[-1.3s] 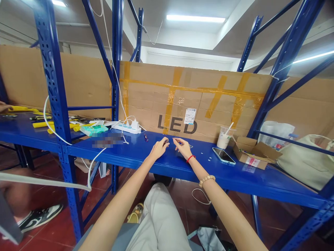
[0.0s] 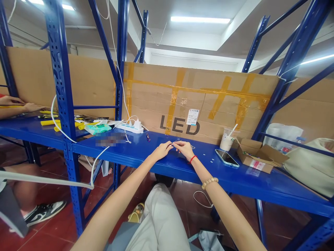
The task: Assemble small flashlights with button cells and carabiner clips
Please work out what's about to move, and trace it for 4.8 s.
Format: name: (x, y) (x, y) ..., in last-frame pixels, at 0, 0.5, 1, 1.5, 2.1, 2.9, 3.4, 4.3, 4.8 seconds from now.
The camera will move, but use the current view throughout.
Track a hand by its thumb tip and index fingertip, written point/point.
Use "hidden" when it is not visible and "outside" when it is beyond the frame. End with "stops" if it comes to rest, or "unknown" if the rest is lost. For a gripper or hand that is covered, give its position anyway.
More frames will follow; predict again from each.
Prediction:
left hand: (172, 146)/(174, 147) (171, 145)/(173, 146) (171, 145)/(175, 144) (172, 145)/(174, 144) (170, 144)/(172, 143) (170, 145)/(171, 143) (172, 145)/(173, 144) (173, 145)/(173, 148) (168, 140)/(167, 141)
right hand: (172, 143)/(172, 143) (171, 143)/(171, 145) (172, 142)/(172, 144) (173, 142)/(172, 143) (173, 143)/(173, 143) (173, 145)/(172, 143) (173, 144)/(173, 144) (173, 146)/(171, 144) (180, 145)/(181, 145)

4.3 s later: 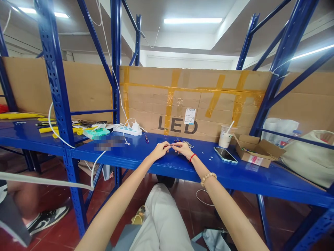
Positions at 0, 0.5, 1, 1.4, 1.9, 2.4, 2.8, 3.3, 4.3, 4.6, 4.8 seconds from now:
red flashlight end cap: hidden (178, 143) (175, 145) (172, 147) (167, 148) (169, 146) (170, 142) (170, 142) hidden hidden hidden
left hand: (170, 145)/(171, 148) (166, 141)/(165, 141) unknown
right hand: (171, 146)/(170, 144) (178, 145)/(179, 145) (175, 143)/(175, 146) (170, 144)/(169, 147) (166, 150)/(167, 154) (169, 146)/(167, 149) (171, 142)/(168, 143) (170, 143)/(168, 145) (168, 148)/(165, 144) (170, 144)/(167, 145) (172, 144)/(169, 145)

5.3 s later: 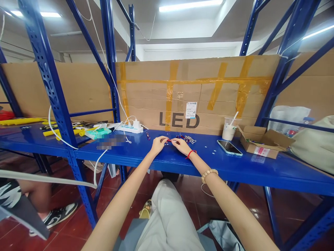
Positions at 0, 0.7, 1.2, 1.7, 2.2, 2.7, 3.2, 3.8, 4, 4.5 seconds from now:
left hand: (167, 138)/(170, 138) (163, 132)/(169, 132) stops

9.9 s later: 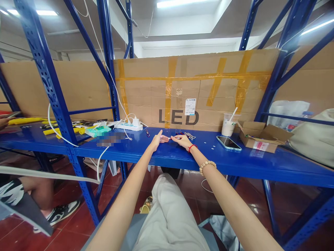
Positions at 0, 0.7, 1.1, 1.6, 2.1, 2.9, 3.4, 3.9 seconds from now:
small red flashlight: (173, 138) (173, 138) (172, 138) (173, 139) (178, 134) stops
small purple flashlight: (148, 133) (148, 133) (148, 133) (148, 133) (148, 133) (147, 134) (164, 140) (165, 140)
left hand: (162, 129)/(170, 139) (162, 129)/(170, 138) (162, 129)/(169, 138) (162, 129)/(169, 139) (155, 134)/(153, 131) (159, 136)/(154, 133) (167, 138)/(169, 137) (165, 138)/(164, 137)
right hand: (170, 137)/(171, 139) (170, 136)/(171, 139) (171, 135)/(171, 139) (172, 132)/(173, 141) (178, 134)/(179, 134) stops

